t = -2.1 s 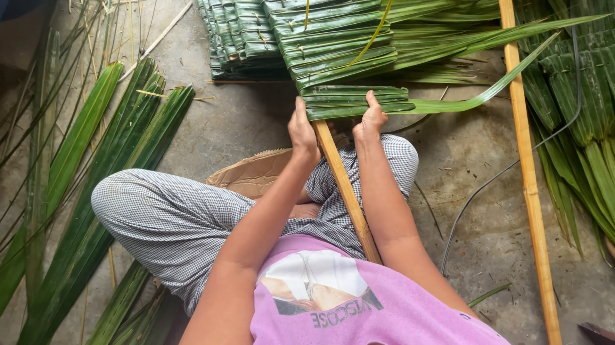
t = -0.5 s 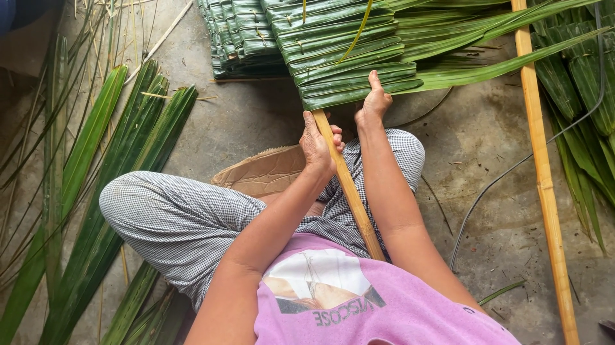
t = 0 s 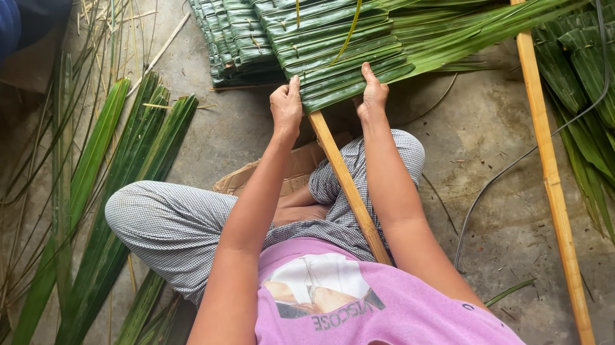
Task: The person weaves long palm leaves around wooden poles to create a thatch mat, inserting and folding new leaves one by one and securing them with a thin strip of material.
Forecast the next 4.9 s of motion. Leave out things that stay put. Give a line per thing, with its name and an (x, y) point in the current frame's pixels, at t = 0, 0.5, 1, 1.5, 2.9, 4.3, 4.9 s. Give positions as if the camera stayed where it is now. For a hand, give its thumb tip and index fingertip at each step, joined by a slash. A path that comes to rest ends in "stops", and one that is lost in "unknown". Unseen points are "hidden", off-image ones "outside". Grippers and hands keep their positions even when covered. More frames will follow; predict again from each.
thin yellow-green binding strip: (353, 29) (353, 29) (353, 29) (353, 29) (382, 74) (439, 68) (406, 84)
left hand: (294, 80)/(298, 90) (297, 77)/(288, 101) (296, 78)/(294, 101) (286, 33)/(283, 26) (306, 71)/(297, 77) (281, 82)/(286, 80) (302, 114)/(304, 111)
right hand: (367, 63)/(369, 72) (363, 60)/(365, 75) (319, 80)/(315, 88) (315, 82)/(317, 85) (316, 88)/(318, 81) (317, 85)/(319, 82) (320, 85)/(322, 86)

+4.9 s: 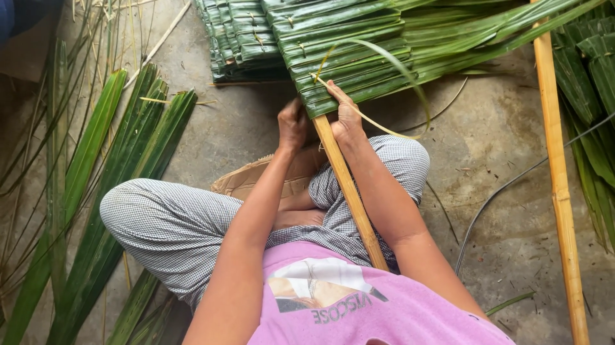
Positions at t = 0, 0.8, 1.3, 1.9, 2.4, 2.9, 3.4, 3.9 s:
thin yellow-green binding strip: (413, 81) (397, 77) (390, 77) (392, 77) (394, 76) (395, 78) (388, 83) (387, 79)
left hand: (305, 109)/(307, 105) (287, 100)/(293, 92) (306, 111)/(309, 101) (305, 113)/(309, 111) (308, 111)/(309, 112) (318, 110)/(316, 112) (315, 109)/(313, 110) (297, 99)/(299, 94)

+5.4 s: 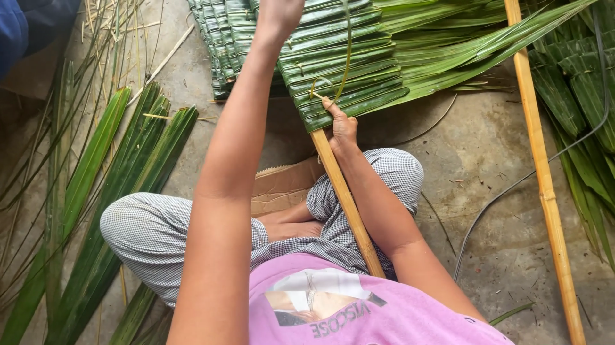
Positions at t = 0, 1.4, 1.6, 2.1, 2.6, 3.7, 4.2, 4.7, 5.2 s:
palm thatch panel on wooden pole: (338, 65) (334, 70) (336, 71) (336, 69) (334, 65) (330, 61) (324, 51) (319, 46) (342, 41)
thin yellow-green binding strip: (349, 43) (335, 47) (341, 51) (374, 72) (385, 54) (405, 47) (416, 8) stops
left hand: (323, 1)/(321, 7) (300, 95)/(299, 96) (321, 115)/(316, 116) (390, 133)/(388, 131) (352, 117)/(357, 110) (376, 149)/(380, 140) (214, 119)/(216, 114) (229, 128)/(232, 125) (237, 135)/(240, 131)
right hand: (323, 101)/(325, 99) (321, 100)/(328, 107) (322, 98)/(328, 107) (318, 101)/(326, 113) (324, 100)/(322, 113) (322, 91)/(305, 111) (325, 147)/(313, 155) (339, 149)/(330, 161) (376, 131)/(370, 150)

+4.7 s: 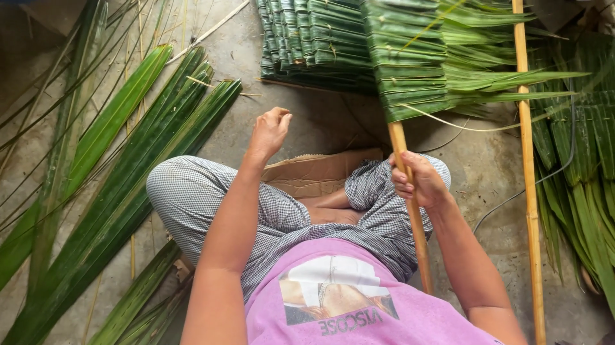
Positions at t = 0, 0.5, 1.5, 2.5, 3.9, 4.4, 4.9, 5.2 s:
palm thatch panel on wooden pole: (408, 59) (446, 61) (395, 67) (400, 51) (388, 33) (386, 31) (390, 24) (396, 29)
left hand: (290, 115)/(289, 113) (298, 123)/(296, 120) (298, 108)/(298, 95) (316, 20)/outside unknown
right hand: (403, 152)/(390, 161) (455, 141)/(448, 157) (383, 160)/(375, 171) (385, 158)/(369, 162) stops

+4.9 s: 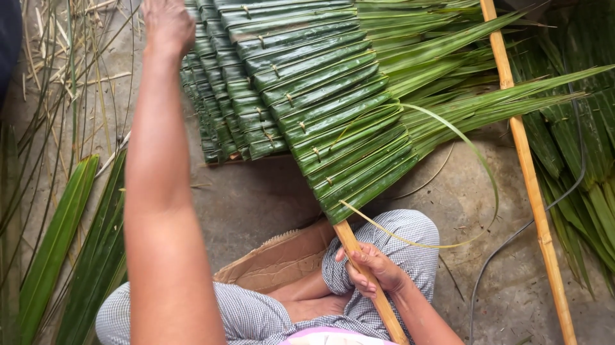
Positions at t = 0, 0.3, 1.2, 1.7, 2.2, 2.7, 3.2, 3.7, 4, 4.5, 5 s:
palm thatch panel on wooden pole: (329, 110) (337, 115) (332, 100) (332, 96) stops
left hand: (156, 30)/outside (162, 137)/(146, 97) (154, 191)/(147, 175) (137, 195)/(132, 180) (140, 207)/(139, 188) (153, 209)/(155, 192) (165, 214)/(165, 201) (171, 219)/(171, 206) (166, 220)/(165, 207) (88, 238)/(81, 224) (96, 299)/(83, 295)
right hand: (352, 256)/(337, 261) (354, 261)/(340, 265) (328, 206)/(315, 215) (336, 207)/(320, 204) (436, 321)/(433, 331) outside unknown

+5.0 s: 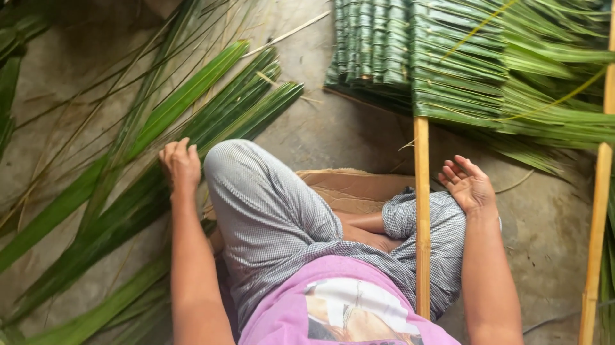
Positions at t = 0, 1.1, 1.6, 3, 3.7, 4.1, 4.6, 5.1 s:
long dark green palm leaf: (154, 201) (153, 194) (193, 152) (226, 160) (230, 156) (244, 147) (242, 157) (248, 155)
long green palm leaf: (154, 182) (160, 175) (203, 135) (208, 134) (223, 219) stops
long olive-green palm leaf: hidden hidden hidden (226, 149) (236, 143) (221, 129) (240, 126) (250, 127)
left hand: (193, 145)/(186, 137) (210, 129)/(202, 119) (243, 97)/(237, 75) (225, 106)/(223, 92) (278, 137)/(268, 124) (256, 116)/(260, 93) (267, 126)/(274, 106) (270, 128)/(279, 110)
right hand: (466, 157)/(456, 156) (465, 156)/(456, 155) (483, 152)/(483, 147) (297, 115)/(296, 90) (312, 106)/(308, 102) (313, 119)/(312, 94) (307, 123)/(307, 110) (314, 115)/(308, 113)

